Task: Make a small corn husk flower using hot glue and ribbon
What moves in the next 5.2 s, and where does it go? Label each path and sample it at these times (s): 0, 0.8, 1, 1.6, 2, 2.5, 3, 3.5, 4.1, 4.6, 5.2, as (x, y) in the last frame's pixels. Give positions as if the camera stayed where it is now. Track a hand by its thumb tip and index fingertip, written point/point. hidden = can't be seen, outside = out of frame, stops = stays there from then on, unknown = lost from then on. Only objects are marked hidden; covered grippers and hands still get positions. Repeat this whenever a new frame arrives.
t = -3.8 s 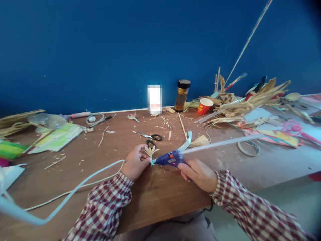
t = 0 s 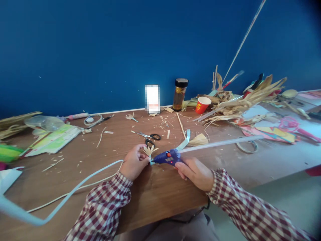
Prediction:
blue hot glue gun: (169, 157) (242, 141) (253, 144) (256, 149) stops
small corn husk flower: (149, 151) (150, 151) (149, 151) (149, 152) (147, 152) (152, 150) (155, 145) (155, 146) (153, 147) (152, 146) (144, 142)
light blue ribbon: (183, 145) (174, 151) (174, 151) (166, 156) (182, 147) (182, 145) (183, 145) stops
left hand: (151, 159)/(147, 147) (152, 158)/(147, 147) (152, 158)/(147, 147) (152, 158)/(149, 147) (151, 157)/(148, 146) (156, 156)/(148, 142) (156, 156)/(154, 158) (156, 157)/(155, 159) (156, 157)/(154, 157) (154, 156)/(153, 156) (152, 152)/(149, 154)
right hand: (176, 163)/(182, 176) (247, 150)/(250, 143) (256, 152)/(263, 148) (177, 158)/(171, 154) (156, 159)/(156, 161) (151, 154)/(154, 156) (156, 146)/(155, 150) (155, 148)/(156, 153) (158, 156)/(157, 158) (157, 157)/(154, 157) (158, 148)/(156, 143)

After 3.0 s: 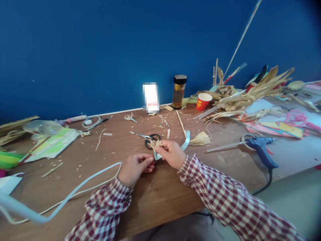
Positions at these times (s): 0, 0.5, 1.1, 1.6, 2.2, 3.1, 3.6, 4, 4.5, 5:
small corn husk flower: (154, 147) (155, 148) (152, 148) (151, 147) (142, 144) (153, 149) (155, 148) (155, 147) (156, 147) (154, 144)
light blue ribbon: (184, 145) (185, 145) (185, 146) (184, 146) (186, 147) (189, 143) stops
left hand: (155, 158)/(154, 159) (156, 159)/(155, 161) (155, 158)/(154, 158) (154, 158)/(153, 157) (151, 154)/(149, 156) (159, 164)/(157, 165) (155, 162)/(154, 163) (156, 164)/(154, 166) (157, 161)/(154, 166) (153, 156)/(153, 160)
right hand: (155, 148)/(154, 151) (154, 149)/(156, 155) (158, 157)/(157, 159) (157, 158)/(154, 158) (157, 150)/(155, 145) (153, 156)/(153, 160) (154, 156)/(155, 157) (154, 156)/(155, 157) (154, 155)/(156, 156) (154, 152)/(154, 155)

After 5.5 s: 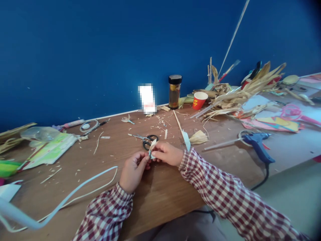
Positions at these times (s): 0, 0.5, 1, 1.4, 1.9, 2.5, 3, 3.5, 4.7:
small corn husk flower: (152, 145) (149, 146) (145, 149) stops
right hand: (152, 154)/(150, 155) (150, 151)/(145, 153) (153, 156)/(153, 159) (155, 159)/(154, 160) (156, 159)/(155, 161) (155, 160)/(154, 161) (154, 164)/(154, 162) (154, 162)/(153, 162) (155, 158)/(155, 158)

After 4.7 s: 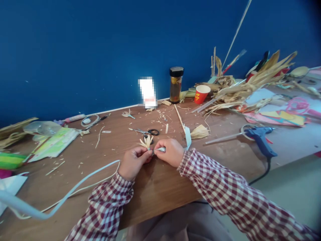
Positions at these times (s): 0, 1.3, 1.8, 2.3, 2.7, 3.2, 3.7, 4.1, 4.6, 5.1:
left hand: (154, 152)/(152, 154) (151, 151)/(152, 147) (152, 152)/(152, 150) (153, 153)/(151, 153) (153, 151)/(154, 148) (152, 151)/(154, 152) (152, 151)/(152, 152) (153, 153)/(152, 151) (154, 153)/(150, 153) (153, 151)/(151, 150)

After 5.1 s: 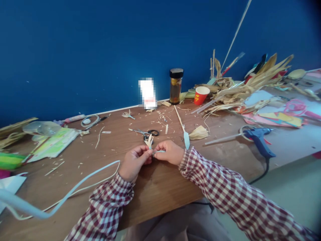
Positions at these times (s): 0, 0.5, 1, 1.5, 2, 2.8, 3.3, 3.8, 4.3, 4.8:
small corn husk flower: (149, 142) (148, 141) (143, 143) (143, 143) (146, 141) (144, 142) (142, 143) (143, 141) (137, 138) (129, 137)
light blue ribbon: (187, 141) (187, 141) (186, 141) (187, 142) (187, 142) (160, 149) (153, 153) (152, 155) (148, 152) (153, 146)
left hand: (153, 151)/(151, 150) (153, 152)/(151, 151) (152, 149)/(150, 151) (152, 149)/(149, 151) (152, 151)/(149, 150) (151, 151)/(148, 151) (148, 152)/(146, 150) (146, 150)/(145, 148) (140, 147)/(139, 147) (132, 143)/(131, 143)
right hand: (154, 156)/(154, 157) (153, 155)/(155, 157) (153, 152)/(155, 156) (152, 154)/(155, 156) (155, 153)/(156, 155) (157, 149)/(155, 146) (157, 151)/(156, 150) (156, 151)/(155, 150) (152, 145)/(149, 145) (164, 151)/(164, 146)

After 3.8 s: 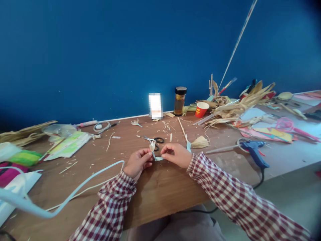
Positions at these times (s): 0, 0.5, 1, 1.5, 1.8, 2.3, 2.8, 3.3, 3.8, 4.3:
small corn husk flower: (152, 146) (147, 143) (140, 141) (140, 144) stops
light blue ribbon: (160, 159) (157, 156) (160, 151) (164, 142) (161, 147) (167, 140) (170, 153) (170, 153) (166, 153) (159, 150)
black-handled scissors: (153, 140) (153, 140) (153, 140) (153, 140) (153, 140) (153, 140) (153, 140) (153, 140) (154, 138) (168, 148)
left hand: (154, 153)/(153, 153) (150, 150)/(148, 151) (143, 146)/(141, 146) (144, 147)/(140, 148) (146, 148)/(143, 148) (145, 147)/(143, 148) (145, 147)/(142, 148) (145, 147)/(142, 148) (145, 147)/(143, 148) (144, 148)/(140, 145)
right hand: (163, 155)/(162, 154) (160, 149)/(157, 149) (170, 156)/(169, 152) (196, 123)/(194, 120) (169, 134)/(167, 136) (189, 117)/(184, 126) (275, 92)/(250, 102) (188, 105)/(180, 107) (158, 141)/(156, 138) (167, 153)/(162, 145)

